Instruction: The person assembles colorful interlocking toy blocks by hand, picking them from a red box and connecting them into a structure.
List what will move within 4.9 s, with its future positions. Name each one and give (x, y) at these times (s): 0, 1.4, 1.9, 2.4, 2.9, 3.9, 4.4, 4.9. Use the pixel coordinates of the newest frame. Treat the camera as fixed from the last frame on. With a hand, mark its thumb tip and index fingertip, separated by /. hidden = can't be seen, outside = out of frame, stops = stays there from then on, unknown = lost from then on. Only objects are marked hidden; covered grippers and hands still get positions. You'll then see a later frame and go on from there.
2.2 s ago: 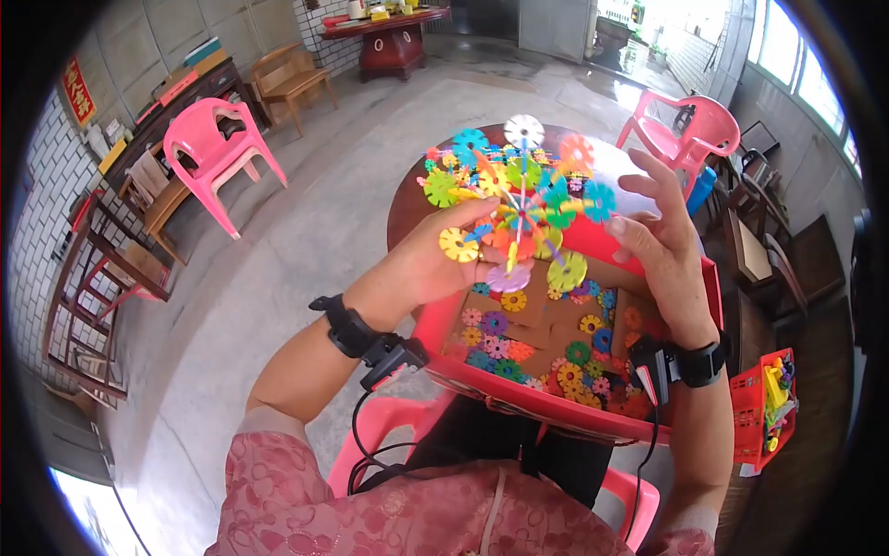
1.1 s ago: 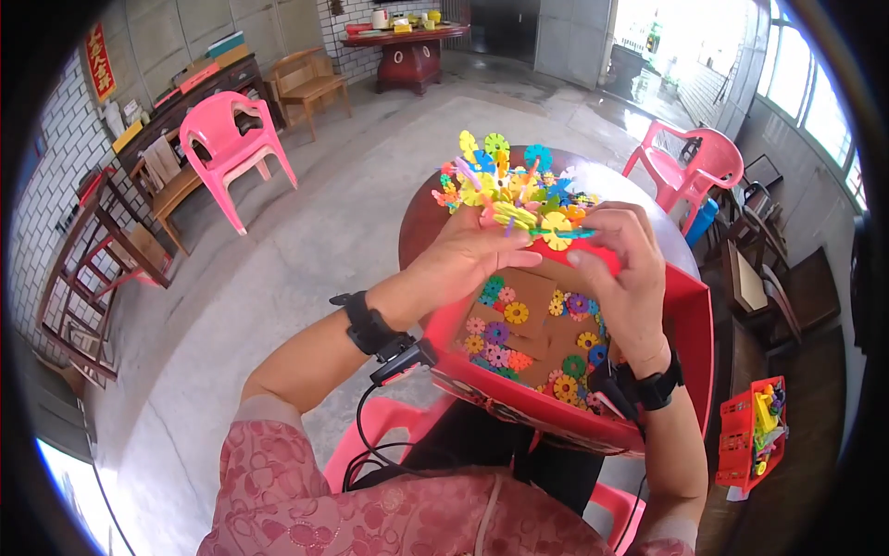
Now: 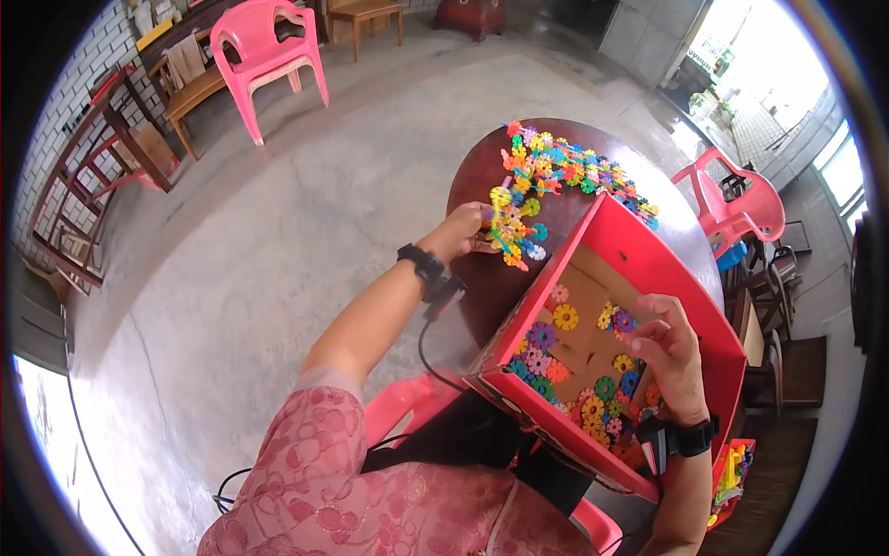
multicolored branching disc structure: (515, 225) (499, 209) (496, 209) (509, 221) (509, 223) (504, 223) (510, 214) (519, 210)
left hand: (493, 211)/(504, 212) (462, 194)/(460, 195) (469, 194)/(467, 194) (476, 212)/(473, 238) (476, 193)/(475, 198) (479, 239)/(469, 221) (487, 218)/(477, 212) (474, 226)/(461, 218)
right hand: (635, 344)/(642, 307) (625, 366)/(625, 335) (566, 474)/(561, 408) (570, 466)/(562, 409) (577, 464)/(562, 407) (577, 462)/(562, 410) (577, 463)/(564, 411) (581, 460)/(571, 414)

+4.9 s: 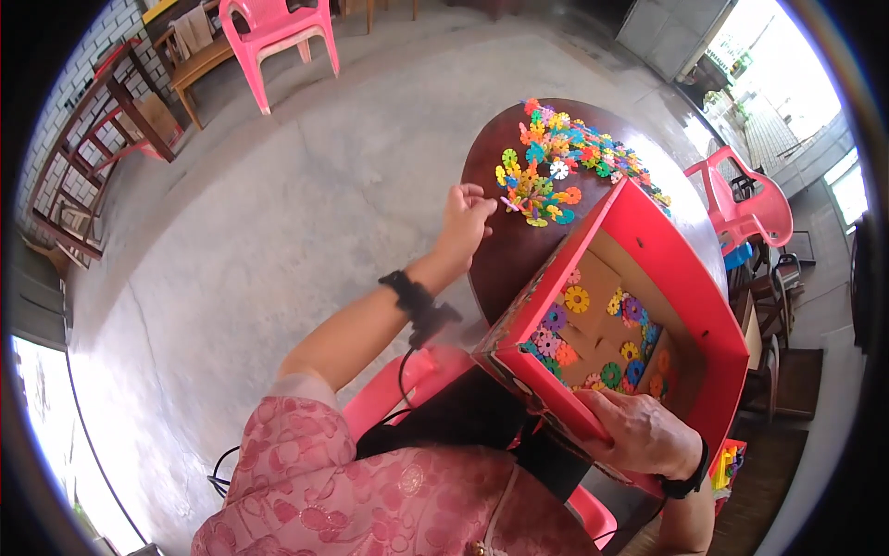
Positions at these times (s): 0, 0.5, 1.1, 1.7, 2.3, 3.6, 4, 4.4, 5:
multicolored branching disc structure: (536, 190) (536, 190) (537, 195) (625, 158) (636, 183) (577, 154) stops
large yellow flower disc: (576, 299) (576, 299) (576, 299) (576, 299) (576, 299) (576, 299) (576, 299) (576, 299) (620, 305)
left hand: (490, 201)/(476, 192) (553, 254)/(555, 251) (510, 193)/(508, 182) (601, 150)/(598, 142) (620, 180)/(611, 176) (783, 440)/(789, 418) (660, 289)/(664, 277) (568, 298)/(589, 269) (557, 291)/(557, 277)
right hand: (589, 446)/(582, 398) (612, 470)/(620, 432) (651, 415)/(656, 383) (631, 439)/(636, 401) (651, 417)/(660, 385) (650, 349)/(648, 322) (622, 359)/(621, 325) (623, 365)/(622, 340) (667, 336)/(669, 318)

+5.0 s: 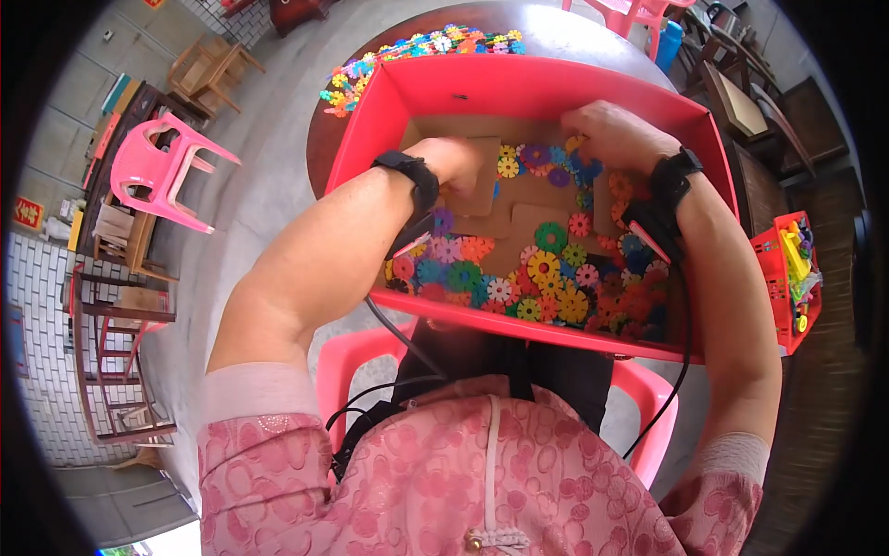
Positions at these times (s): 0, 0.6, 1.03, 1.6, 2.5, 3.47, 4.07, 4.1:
large yellow flower disc: (482, 163) (515, 132) (512, 136) (523, 196) (509, 205) stops
lime green flower disc: hidden hidden hidden hidden hidden (519, 166) (570, 66) (568, 65)
left hand: (451, 196)/(447, 184) (518, 123)/(531, 111) (520, 125)/(534, 113) (534, 182)/(546, 174) (552, 263)/(591, 262) (515, 158)/(531, 154) (564, 49)/(567, 57) (565, 45)/(570, 56)
right hand: (586, 152)/(573, 133) (598, 154)/(586, 139) (603, 161)/(595, 153) (589, 133)/(579, 116) (573, 120)/(555, 112) (571, 219)/(558, 202) (602, 67)/(606, 63) (601, 65)/(606, 63)

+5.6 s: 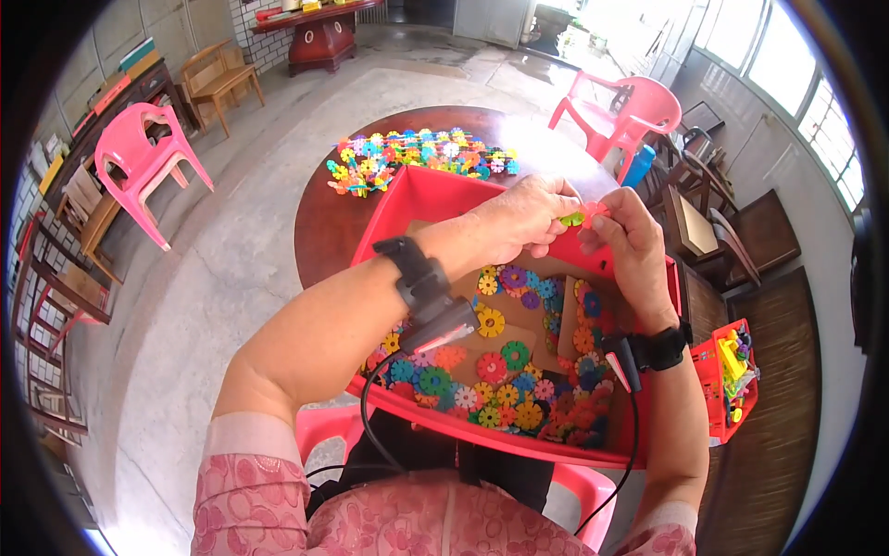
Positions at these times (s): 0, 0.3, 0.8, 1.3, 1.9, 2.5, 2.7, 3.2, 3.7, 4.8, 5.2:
lime green flower disc: (571, 218) (573, 217) (575, 224) (560, 189) (565, 194) (572, 200) (569, 205) (554, 216) (532, 188) (557, 225) (560, 238)
salmon pink flower disc: (593, 213) (594, 211) (591, 217) (571, 175) (578, 177) (588, 185) (586, 191) (569, 202) hidden (570, 212) (572, 222)
pale pink flower disc: hidden hidden hidden hidden hidden hidden hidden hidden (554, 235) (575, 222) (574, 232)
left hand: (578, 200)/(579, 210) (581, 196)/(581, 206) (577, 193)/(585, 206) (555, 171)/(572, 174) (556, 182)/(572, 175) (568, 183)/(581, 188) (566, 187)/(579, 189) (560, 189)/(579, 203) (546, 160)/(554, 176) (568, 192)/(570, 213) (570, 200)/(570, 229)
right hand: (600, 216)/(600, 216) (596, 214)/(598, 216) (593, 223)/(593, 218) (519, 308)/(494, 292) (502, 323)/(494, 317) (473, 375)/(451, 365) (461, 367)/(435, 351) (458, 376)/(442, 363) (564, 233)/(560, 231) (579, 229)/(588, 225) (577, 235)/(585, 232)

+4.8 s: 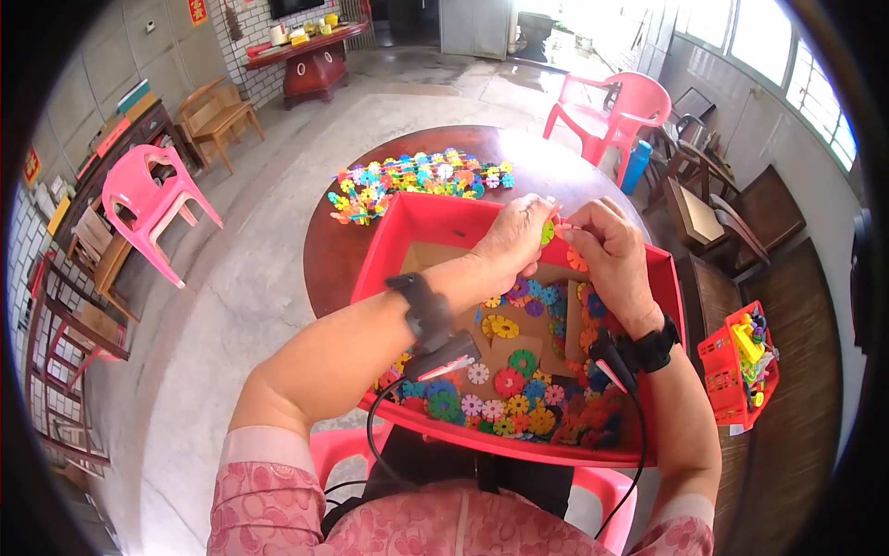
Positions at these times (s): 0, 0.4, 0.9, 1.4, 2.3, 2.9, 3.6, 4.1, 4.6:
lime green flower disc: (546, 232) (550, 244) (549, 249) (551, 233) (557, 240) (544, 203) (537, 213) (555, 252) (542, 206)
salmon pink flower disc: (557, 218) (560, 227) (558, 229) (561, 212) (566, 218) (558, 194) (537, 198) (545, 194) (554, 189)
pale pink flower disc: (563, 227) (563, 237) (558, 240) (567, 222) (566, 231) (555, 210) (545, 191) (567, 239) hidden
white flower disc: (478, 373) (478, 373) (478, 373) (478, 373) (478, 373) (478, 373) hidden hidden (597, 219)
left hand: (552, 198)/(557, 219) (556, 206)/(559, 235) (550, 210)/(557, 241) (555, 185)/(561, 215) (550, 196)/(565, 217) (564, 182)/(559, 196) (544, 175)/(558, 181) (574, 217)/(571, 239) (549, 156)/(563, 195)
right hand: (567, 233)/(576, 228) (566, 240)/(573, 235) (565, 244)/(567, 239) (576, 226)/(580, 219) (568, 237)/(571, 237) (556, 259)/(558, 258) (480, 382)/(448, 367) (492, 374)/(483, 364) (601, 223)/(602, 221)

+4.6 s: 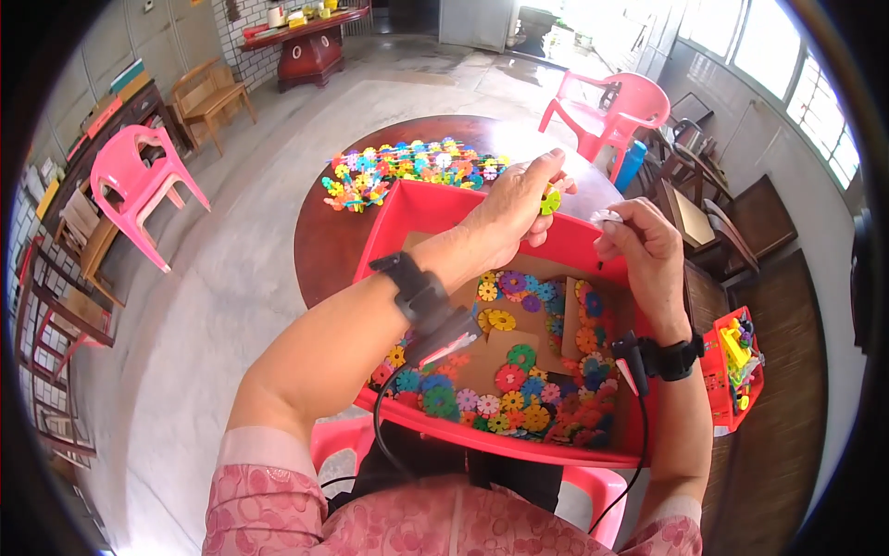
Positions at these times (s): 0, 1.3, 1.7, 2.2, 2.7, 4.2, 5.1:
lime green flower disc: (550, 202) (560, 229) (558, 228) (555, 228) (556, 218) (542, 212) (547, 221)
salmon pink flower disc: (563, 185) (574, 212) (571, 225) hidden hidden hidden hidden
white flower disc: (606, 218) (581, 229) (574, 241) (565, 234) (560, 220) (555, 205) (568, 216)
small yellow flower disc: hidden hidden hidden hidden hidden (505, 323) (584, 223)
teal blue flower disc: hidden hidden hidden hidden hidden (522, 314) (603, 251)
left hand: (561, 152)/(571, 192) (571, 181)/(570, 216) (560, 187)/(566, 225) (581, 205)/(583, 209) (578, 180)/(575, 193) (562, 184)/(562, 186) (559, 186)/(564, 205)
right hand: (608, 222)/(608, 220) (579, 239)/(583, 230) (575, 250)/(577, 235) (575, 231)/(572, 224) (455, 399)/(425, 393) (524, 322)/(508, 316) (592, 233)/(596, 229)

